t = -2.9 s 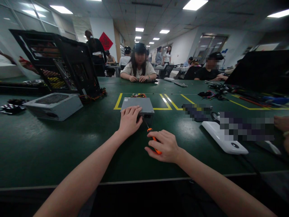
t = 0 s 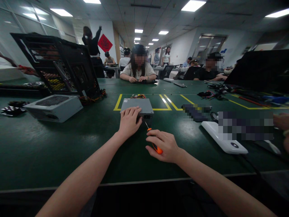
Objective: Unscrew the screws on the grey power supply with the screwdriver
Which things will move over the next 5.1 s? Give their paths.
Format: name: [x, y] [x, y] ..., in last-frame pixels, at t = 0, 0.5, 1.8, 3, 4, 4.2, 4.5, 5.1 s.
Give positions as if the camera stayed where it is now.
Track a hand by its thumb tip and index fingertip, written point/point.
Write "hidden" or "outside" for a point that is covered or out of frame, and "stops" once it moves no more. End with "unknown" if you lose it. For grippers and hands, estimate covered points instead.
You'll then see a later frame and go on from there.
orange and black screwdriver: [153, 138] [152, 139] [170, 127] [167, 130] [171, 130] [171, 130] [170, 129] [164, 134]
left hand: [141, 117]/[143, 110] [141, 117]/[143, 110] [145, 128]/[146, 128] [144, 123]/[143, 124] [146, 127]/[148, 127] [146, 127]/[148, 127] [146, 127]/[148, 127] [144, 122]/[147, 121]
right hand: [148, 148]/[148, 142] [147, 150]/[148, 145] [175, 118]/[171, 125] [169, 128]/[169, 129] [170, 130]/[171, 131] [169, 130]/[171, 131] [168, 131]/[169, 131] [160, 139]/[163, 138]

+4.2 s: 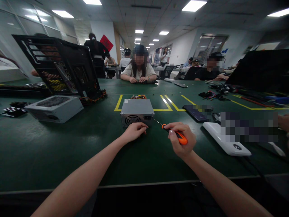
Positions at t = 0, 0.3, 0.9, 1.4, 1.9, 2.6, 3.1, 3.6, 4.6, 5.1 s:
orange and black screwdriver: [172, 131] [171, 131] [165, 136] [164, 137] [164, 136] [163, 135] [165, 132] [162, 129] [162, 131] [164, 129]
left hand: [146, 128]/[148, 128] [146, 128]/[148, 128] [144, 123]/[147, 122] [140, 117]/[142, 111] [139, 118]/[140, 111] stops
right hand: [170, 132]/[172, 132] [169, 132]/[170, 132] [160, 141]/[163, 140] [158, 143]/[160, 142] [161, 142]/[163, 137] [158, 138]/[160, 133] [164, 135]/[163, 129] [161, 133]/[162, 127] [162, 135]/[165, 127] [163, 134]/[166, 126]

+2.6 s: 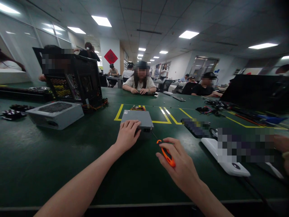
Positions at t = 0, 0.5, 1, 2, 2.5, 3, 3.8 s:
orange and black screwdriver: [163, 150] [165, 147] [163, 144] [163, 145] [165, 144] stops
right hand: [159, 153]/[161, 147] [165, 150]/[164, 144] [162, 148]/[163, 142] [162, 150]/[166, 143] [164, 148]/[167, 141] [166, 148]/[171, 142] [165, 149]/[170, 143]

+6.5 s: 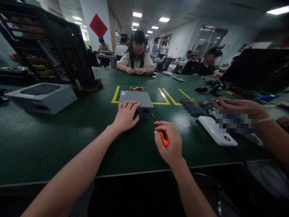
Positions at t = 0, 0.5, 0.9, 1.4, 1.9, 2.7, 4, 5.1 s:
left hand: [138, 115]/[140, 104] [138, 115]/[141, 104] [138, 115]/[141, 104] [138, 115]/[141, 104] [138, 115]/[141, 104] [138, 115]/[141, 104] [143, 119]/[148, 112] [143, 119]/[148, 113]
right hand: [157, 134]/[157, 132] [160, 134]/[159, 132] [160, 135]/[159, 133] [158, 135]/[156, 131] [160, 133]/[160, 126] [160, 133]/[160, 127] [163, 132]/[163, 127] [160, 134]/[160, 128]

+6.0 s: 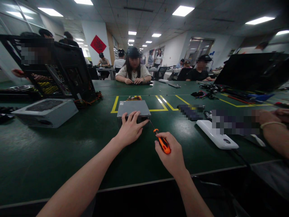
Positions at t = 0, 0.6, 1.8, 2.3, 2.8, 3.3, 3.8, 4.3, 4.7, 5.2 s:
orange and black screwdriver: [160, 138] [160, 137] [160, 137] [161, 137] [172, 126] [166, 118] [162, 113] [153, 142] [152, 142] [150, 142]
right hand: [157, 142]/[156, 138] [159, 140]/[158, 134] [159, 140]/[158, 136] [159, 139]/[158, 135] [172, 129]/[170, 122] unknown

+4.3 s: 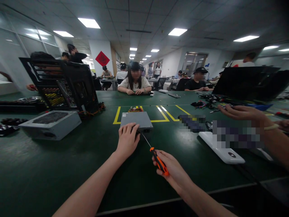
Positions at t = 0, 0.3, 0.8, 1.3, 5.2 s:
right hand: [155, 151]/[153, 153] [152, 150]/[152, 152] [152, 150]/[149, 153] [153, 150]/[147, 152] [245, 98]/[237, 103]

